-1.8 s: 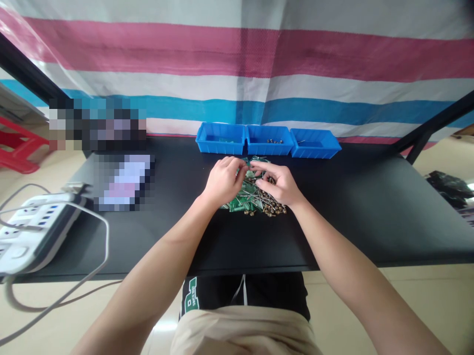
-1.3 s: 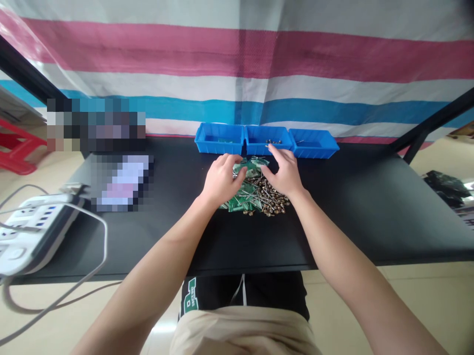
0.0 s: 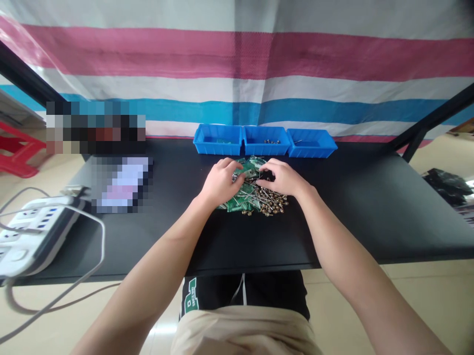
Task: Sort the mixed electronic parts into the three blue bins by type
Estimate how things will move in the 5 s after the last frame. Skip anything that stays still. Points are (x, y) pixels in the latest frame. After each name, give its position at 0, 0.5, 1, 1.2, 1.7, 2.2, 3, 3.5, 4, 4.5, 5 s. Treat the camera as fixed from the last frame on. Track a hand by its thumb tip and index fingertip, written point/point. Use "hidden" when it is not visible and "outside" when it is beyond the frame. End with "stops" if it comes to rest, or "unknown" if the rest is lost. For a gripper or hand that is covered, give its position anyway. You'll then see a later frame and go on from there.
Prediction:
small metal screw: hidden hidden hidden hidden (267, 178) (266, 177) (252, 174) (250, 175) (251, 172) (248, 170) (267, 142)
left hand: (242, 173)/(243, 171) (243, 175)/(244, 172) (243, 175)/(244, 173) (243, 176)/(244, 173) (243, 176)/(244, 173) (244, 176)/(244, 173) (253, 178)/(250, 178) (251, 177)/(247, 180) (250, 175)/(250, 174) (246, 170)/(247, 173) (245, 171)/(245, 167)
right hand: (257, 181)/(258, 173) (256, 180)/(254, 178) (267, 181)/(258, 178) (266, 181)/(262, 178) (268, 180)/(265, 181) (266, 177)/(270, 182) (250, 176)/(254, 175) (252, 177)/(250, 176) (253, 174)/(250, 169) (252, 181)/(244, 170) (260, 164)/(264, 142)

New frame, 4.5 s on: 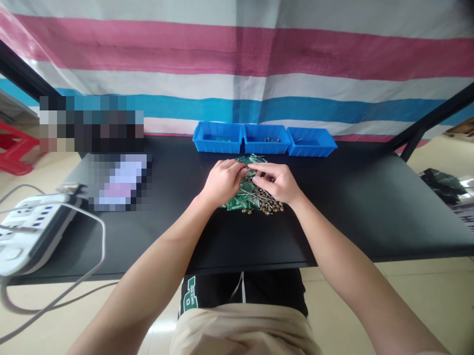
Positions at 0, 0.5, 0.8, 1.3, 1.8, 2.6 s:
small metal screw: (248, 169) (267, 141) (270, 141) hidden hidden hidden
right hand: (253, 179)/(244, 168) (260, 162)/(264, 140) (260, 161)/(266, 140) (259, 163)/(265, 143) (258, 175)/(258, 171) (256, 178)/(255, 182)

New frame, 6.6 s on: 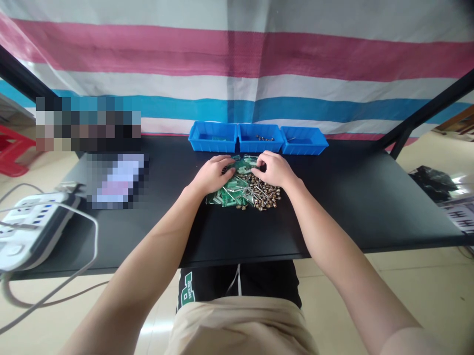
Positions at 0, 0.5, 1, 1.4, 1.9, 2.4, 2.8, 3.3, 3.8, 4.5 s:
small metal screw: hidden (255, 172) (248, 168) (246, 170) (244, 170) (245, 168) (244, 168) (241, 168) (239, 163) hidden
left hand: (234, 169)/(236, 162) (235, 166)/(236, 163) (245, 173)/(248, 167) (247, 175)/(247, 174) (243, 169)/(242, 171) (243, 169)/(243, 167) (244, 171)/(241, 170) (240, 167)/(238, 168) (242, 166)/(237, 165) (237, 167)/(235, 163)
right hand: (253, 170)/(258, 169) (254, 173)/(259, 178) (248, 169)/(252, 173) (244, 169)/(248, 175) (245, 173)/(245, 174) (247, 169)/(247, 174) (247, 169)/(246, 172) (243, 174)/(237, 168) (244, 175)/(235, 164) (253, 158)/(259, 139)

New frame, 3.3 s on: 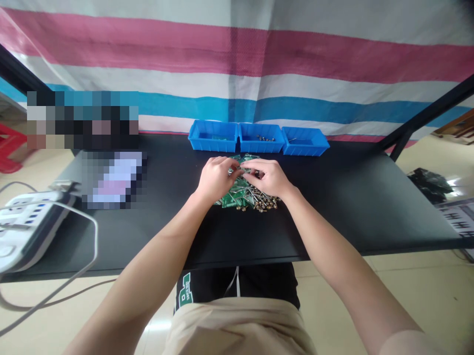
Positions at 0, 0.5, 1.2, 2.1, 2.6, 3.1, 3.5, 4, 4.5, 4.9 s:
left hand: (241, 167)/(238, 168) (242, 166)/(237, 165) (238, 167)/(236, 163) (234, 170)/(235, 166) (243, 178)/(241, 166) (242, 178)/(241, 169) (243, 177)/(241, 170) (243, 177)/(242, 168) (245, 175)/(246, 170) (249, 176)/(249, 173)
right hand: (244, 175)/(237, 169) (244, 175)/(236, 164) (254, 159)/(260, 139) (258, 164)/(257, 158) (248, 179)/(250, 175) (250, 180)/(251, 180) (253, 178)/(250, 179) (252, 173)/(251, 176) (250, 174)/(249, 175) (247, 175)/(247, 174)

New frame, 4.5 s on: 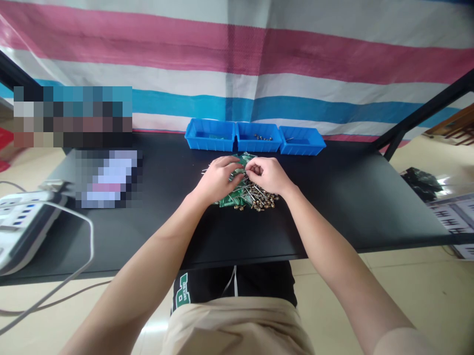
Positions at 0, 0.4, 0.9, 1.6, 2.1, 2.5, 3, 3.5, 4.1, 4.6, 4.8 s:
small metal screw: (246, 171) (245, 171) (242, 169) (240, 166) (262, 139) hidden hidden hidden hidden hidden hidden
left hand: (243, 174)/(244, 169) (247, 175)/(247, 172) (242, 171)/(240, 173) (237, 167)/(239, 169) (235, 166)/(236, 161) (236, 168)/(236, 164) (237, 172)/(238, 168) stops
right hand: (247, 173)/(246, 174) (245, 175)/(244, 173) (243, 173)/(241, 171) (241, 173)/(236, 168) (256, 158)/(260, 137) (254, 156)/(261, 137) (254, 160)/(259, 139) (249, 176)/(251, 172) (247, 179)/(250, 179) (252, 185)/(248, 183) (251, 184)/(248, 183)

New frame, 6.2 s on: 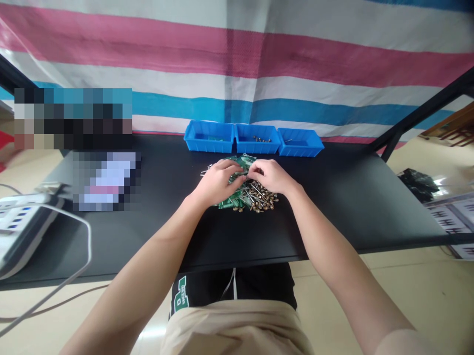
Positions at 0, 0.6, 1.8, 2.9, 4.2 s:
small metal screw: (247, 175) (243, 171) (260, 138) hidden hidden
left hand: (244, 176)/(245, 173) (244, 175)/(242, 174) (236, 169)/(236, 166) (236, 175)/(237, 172) (237, 176)/(237, 173)
right hand: (247, 174)/(250, 178) (240, 167)/(249, 173) (250, 159)/(256, 136) (249, 169)/(251, 167) (251, 179)/(251, 182)

